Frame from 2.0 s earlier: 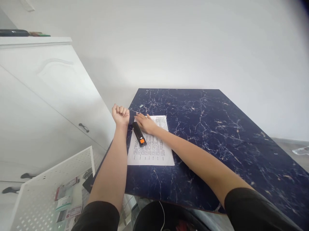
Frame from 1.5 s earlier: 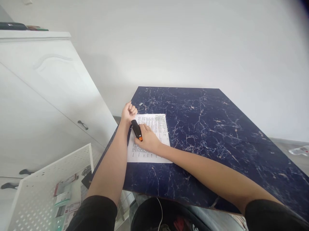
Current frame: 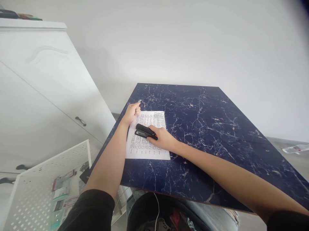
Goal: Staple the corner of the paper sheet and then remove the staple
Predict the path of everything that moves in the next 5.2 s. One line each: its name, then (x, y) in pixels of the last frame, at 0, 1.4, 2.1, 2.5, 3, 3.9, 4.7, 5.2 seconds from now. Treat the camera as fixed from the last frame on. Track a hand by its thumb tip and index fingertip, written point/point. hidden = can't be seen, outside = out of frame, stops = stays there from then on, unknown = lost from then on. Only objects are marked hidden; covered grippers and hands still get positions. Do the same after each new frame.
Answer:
black stapler with orange button: (146, 132) (145, 132) (171, 135) (186, 125) (183, 127) (183, 126) (183, 126) (186, 124)
printed paper sheets: (148, 135) (148, 135) (172, 137) (184, 136) stops
left hand: (141, 102)/(134, 109) (140, 102)/(133, 108) (139, 99)/(133, 108) (162, 106)/(167, 111) (165, 108)/(172, 112) (166, 108)/(171, 112) (166, 109)/(170, 113) (165, 107)/(170, 111)
right hand: (150, 138)/(148, 134) (150, 138)/(148, 133) (175, 141)/(174, 137) (190, 129)/(189, 126) (198, 125)/(192, 122) (198, 129)/(193, 125) (196, 128)/(194, 126) (192, 127)/(189, 125)

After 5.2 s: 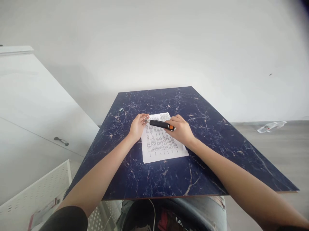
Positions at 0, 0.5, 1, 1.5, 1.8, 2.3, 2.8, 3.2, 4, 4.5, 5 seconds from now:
strip of staples: (120, 109) (120, 109) (120, 109) (120, 109) (120, 109) (120, 109) (119, 113) (136, 109) (145, 126) hidden hidden
strip of staples: hidden (147, 121) (146, 116) (160, 121) (167, 116) (178, 109) (187, 103) stops
left hand: (141, 113)/(145, 115) (152, 121)/(152, 119) (149, 118)/(144, 108) (157, 128)/(158, 119) (135, 113)/(135, 115) unknown
right hand: (167, 127)/(164, 126) (170, 126)/(162, 124) (165, 133)/(167, 128) (158, 123)/(158, 121) (187, 102)/(184, 104) (164, 103)/(164, 102) (123, 112)/(117, 113) (138, 110)/(135, 108) (157, 118)/(152, 112) (175, 123)/(172, 121) (169, 134)/(168, 126)

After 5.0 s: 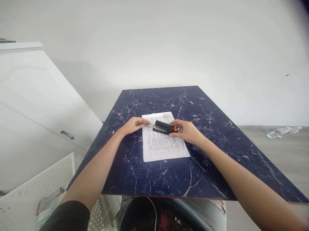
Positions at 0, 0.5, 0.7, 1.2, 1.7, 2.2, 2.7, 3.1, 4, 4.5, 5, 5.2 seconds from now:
black stapler with orange button: (166, 128) (166, 128) (166, 129) (165, 130) (164, 130) (173, 123) (190, 121) (188, 124) (180, 124) (176, 124) (194, 118) (180, 117)
printed paper sheets: (164, 137) (164, 137) (164, 137) (164, 137) (163, 137) (160, 133) (158, 133) (159, 135) (160, 136) stops
left hand: (147, 126)/(151, 123) (154, 127)/(159, 122) (156, 129)/(162, 123) (156, 128)/(159, 122) (147, 121)/(144, 120) (145, 118)/(147, 112) (148, 120)/(151, 114) (150, 120)/(153, 115) (150, 120)/(153, 115) (150, 121)/(153, 116) (151, 125)/(153, 118) (152, 123)/(151, 117)
right hand: (171, 134)/(170, 125) (172, 135)/(170, 125) (171, 135)/(169, 126) (166, 135)/(164, 126) (166, 133)/(162, 125) (176, 126)/(174, 121) (191, 123)/(190, 119) (185, 125)/(183, 122) (176, 118)/(175, 121) (175, 118)/(172, 122) (196, 119)/(195, 116) (181, 120)/(181, 115)

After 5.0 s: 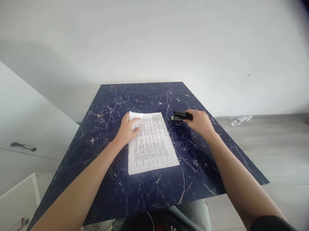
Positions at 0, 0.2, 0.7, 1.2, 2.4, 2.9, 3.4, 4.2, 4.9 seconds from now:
black stapler with orange button: (182, 117) (170, 118) (153, 132) stops
printed paper sheets: (151, 142) (151, 141) (152, 142) (152, 142) (194, 138) (174, 142) (118, 153) (128, 148) (154, 141)
left hand: (139, 128)/(141, 120) (140, 126)/(139, 118) (135, 117)/(144, 120) (134, 116)/(142, 120) (121, 114)/(127, 119) (108, 111)/(113, 116) (76, 118)/(77, 120) (78, 118)/(79, 120) (125, 117)/(130, 121)
right hand: (185, 119)/(184, 116) (172, 123)/(171, 117) (155, 136)/(154, 131) (159, 130)/(156, 129) (178, 105)/(176, 99) (157, 113)/(160, 104) (94, 126)/(102, 112) (119, 132)/(112, 134) (154, 104)/(156, 116)

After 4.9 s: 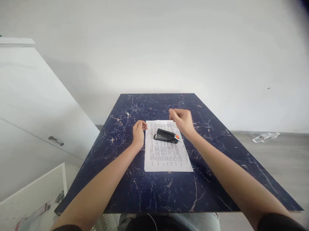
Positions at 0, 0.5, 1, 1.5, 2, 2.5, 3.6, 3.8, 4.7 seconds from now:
black stapler with orange button: (167, 136) (167, 136) (167, 136) (166, 136) (166, 136) (170, 129) (168, 136) stops
strip of staples: hidden hidden hidden hidden hidden (155, 125) (152, 120) (157, 124) (188, 121)
left hand: (142, 121)/(146, 125) (143, 120)/(147, 125) (143, 121)/(147, 125) (146, 118)/(152, 122) (143, 119)/(150, 121) (149, 120)/(156, 123) (151, 122)/(154, 120) (155, 124)/(159, 124) (133, 117)/(134, 121)

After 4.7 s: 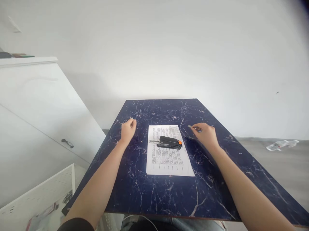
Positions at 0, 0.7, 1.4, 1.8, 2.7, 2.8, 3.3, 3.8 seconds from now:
strip of staples: (132, 119) (132, 119) (132, 124) (149, 127) (154, 136) hidden hidden hidden
left hand: (137, 121)/(138, 125) (136, 126)/(137, 121) (134, 126)/(134, 124) (149, 128)/(148, 125) (155, 139)/(155, 134) (156, 142)/(157, 138) (158, 144)/(160, 141) (152, 144)/(158, 138)
right hand: (192, 127)/(191, 128) (200, 128)/(198, 125) (198, 129)/(195, 128) (189, 130)/(186, 130) (184, 132)/(182, 133) (184, 132)/(181, 133) (183, 133)/(181, 134) (179, 135)/(176, 134)

